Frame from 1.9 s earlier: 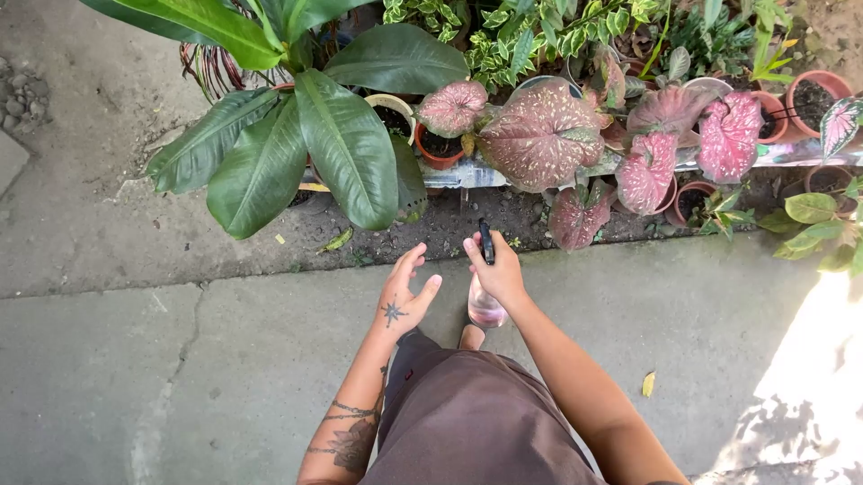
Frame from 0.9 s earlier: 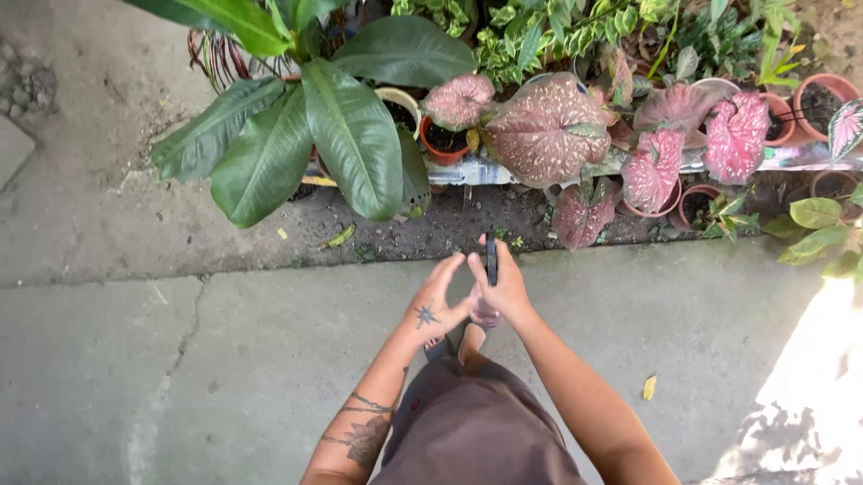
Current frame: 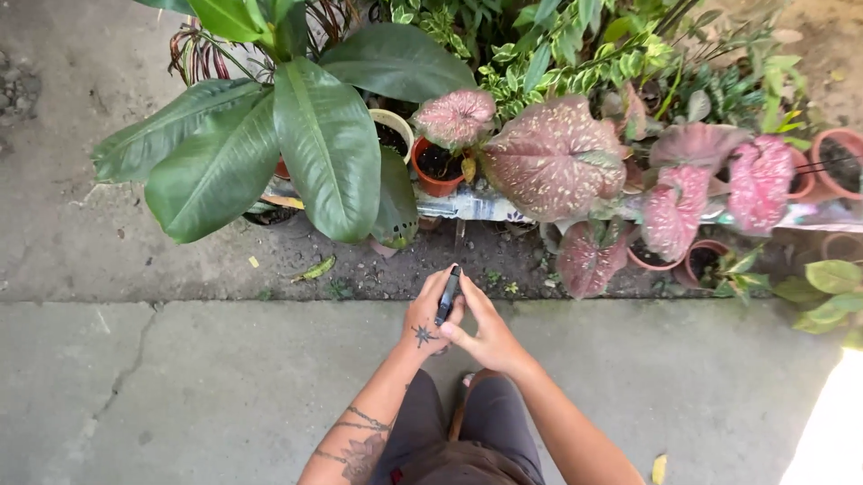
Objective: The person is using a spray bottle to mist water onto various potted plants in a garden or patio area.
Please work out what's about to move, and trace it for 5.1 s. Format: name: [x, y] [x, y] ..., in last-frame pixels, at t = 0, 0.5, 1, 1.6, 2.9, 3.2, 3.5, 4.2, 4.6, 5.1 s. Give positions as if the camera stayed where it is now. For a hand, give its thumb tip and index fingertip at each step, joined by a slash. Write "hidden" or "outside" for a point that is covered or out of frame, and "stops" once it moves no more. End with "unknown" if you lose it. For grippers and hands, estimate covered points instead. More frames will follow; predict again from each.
clear pink spray bottle with black nozzle: [445, 307] [435, 295] [434, 284] [421, 279] [426, 279] [430, 280] [444, 289] [481, 322] [577, 334] [814, 375]
left hand: [460, 301]/[458, 265] [442, 275]/[440, 256] [441, 258]/[441, 250] [424, 253]/[426, 247] [432, 252]/[432, 242] [440, 251]/[433, 240] [462, 264]/[441, 252] [510, 353]/[475, 271] [568, 354]/[546, 278] [710, 354]/[685, 280]
right hand: [444, 329]/[463, 276] [450, 310]/[456, 281] [456, 292]/[464, 264] [450, 267]/[458, 234] [452, 266]/[462, 233] [439, 299]/[450, 242] [440, 318]/[452, 252] [459, 305]/[479, 272] [550, 311]/[571, 273] [810, 332]/[812, 301]

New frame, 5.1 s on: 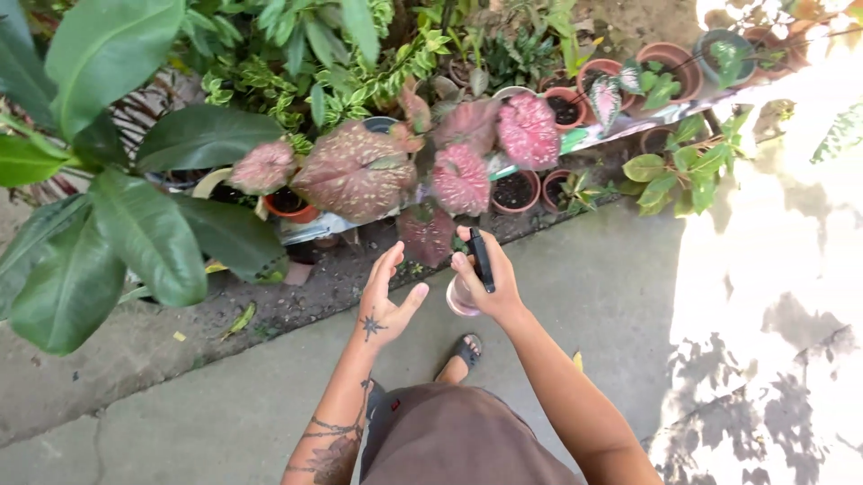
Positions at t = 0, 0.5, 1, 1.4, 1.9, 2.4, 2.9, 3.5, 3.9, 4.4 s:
clear pink spray bottle with black nozzle: [472, 278] [585, 263] [658, 215] [695, 174] [730, 138] [740, 145] [743, 135] [765, 115] [767, 110] [776, 109]
left hand: [425, 287]/[400, 245] [536, 245]/[518, 207] [612, 190]/[602, 155] [651, 146]/[644, 114] [701, 112]/[679, 85] [711, 117]/[685, 96] [713, 110]/[689, 89] [740, 96]/[710, 84] [746, 91]/[715, 81] [748, 98]/[714, 90]
right hand: [458, 254]/[462, 233] [577, 238]/[580, 224] [654, 189]/[657, 178] [691, 147]/[694, 141] [718, 114]/[715, 111] [723, 114]/[718, 123] [726, 106]/[719, 114] [742, 89]/[734, 98] [743, 88]/[736, 95] [753, 88]/[745, 98]

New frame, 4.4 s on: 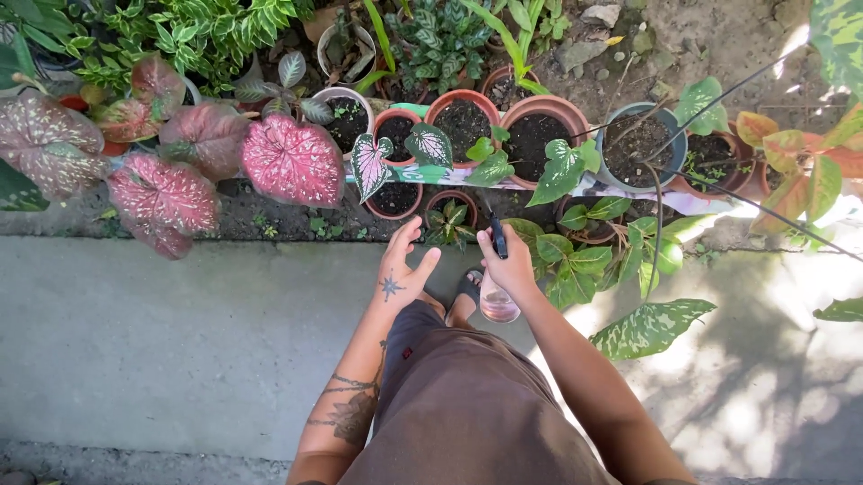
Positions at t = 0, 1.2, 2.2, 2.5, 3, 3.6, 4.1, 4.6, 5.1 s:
clear pink spray bottle with black nozzle: [499, 272] [460, 283] [415, 288] [409, 271] [361, 239] [296, 208] [277, 204] [290, 210] [294, 220]
small heart-shaped pink and green caladium leaf: [369, 163] [369, 163] [369, 163] [369, 163] [369, 163] [369, 163] [385, 163] [398, 170] [425, 190]
left hand: [436, 250]/[419, 219] [406, 271]/[386, 242] [361, 293]/[341, 261] [362, 269]/[344, 237] [367, 274]/[361, 201] [316, 214]/[321, 168] [297, 201]/[305, 165] [309, 194]/[320, 180] [314, 201]/[321, 194]
right hand: [480, 234]/[485, 239] [432, 254]/[440, 252] [391, 251]/[403, 247] [386, 234]/[403, 227] [340, 220]/[372, 198] [264, 217]/[322, 163] [373, 177]/[408, 185] [395, 192]/[400, 197] [426, 205]/[428, 210]

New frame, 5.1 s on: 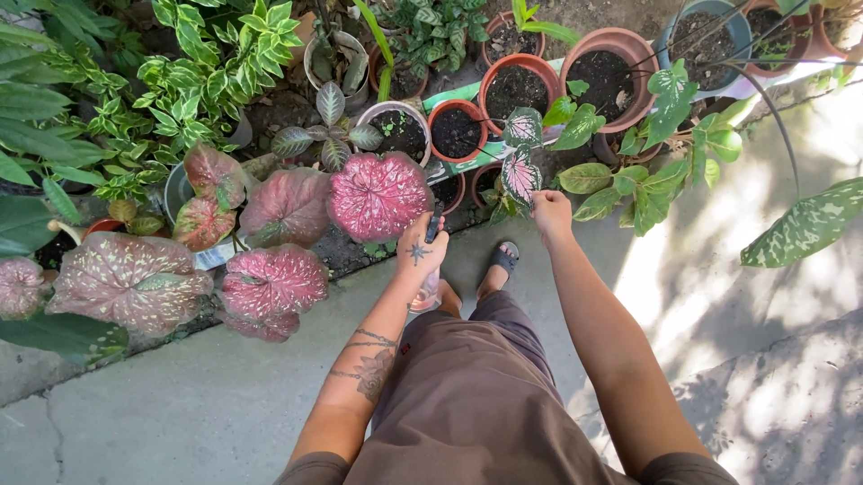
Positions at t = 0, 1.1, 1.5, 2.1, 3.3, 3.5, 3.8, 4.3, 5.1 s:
small heart-shaped pink and green caladium leaf: [520, 176] [512, 178] [512, 177] [510, 178] [508, 181] stops
left hand: [441, 233]/[441, 223] [439, 240]/[438, 237] [436, 242]/[436, 237] [443, 242]/[444, 237] [441, 245]/[443, 238] [442, 246]/[445, 240] [440, 244]/[442, 238] [432, 244]/[432, 238] [445, 245]/[445, 234]
right hand: [532, 192]/[533, 195] [525, 195]/[525, 199] [525, 195]/[525, 199] [522, 197]/[523, 201] [522, 199]/[523, 204] [520, 201]/[521, 205] stops

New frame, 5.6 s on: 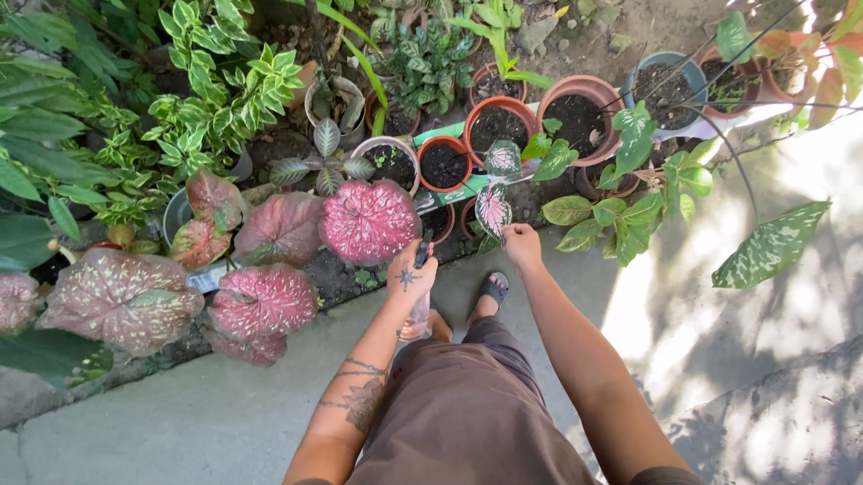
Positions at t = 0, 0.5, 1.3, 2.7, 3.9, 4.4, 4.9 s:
clear pink spray bottle with black nozzle: [418, 287] [414, 285] [417, 288] [595, 260] [587, 228] [581, 220] [576, 225]
small heart-shaped pink and green caladium leaf: [492, 210] [489, 208] [489, 209] [447, 194] stops
left hand: [431, 260]/[430, 255] [426, 258]/[425, 253] [429, 262]/[432, 255] [641, 283]/[600, 222] [559, 186]/[556, 168] [566, 179]/[560, 157] [569, 176]/[561, 150]
right hand: [503, 227]/[503, 230] [500, 228]/[500, 230] [500, 227]/[501, 231] [564, 256]/[586, 217] [598, 189]/[597, 193] [586, 181]/[585, 189] [579, 182]/[580, 191]

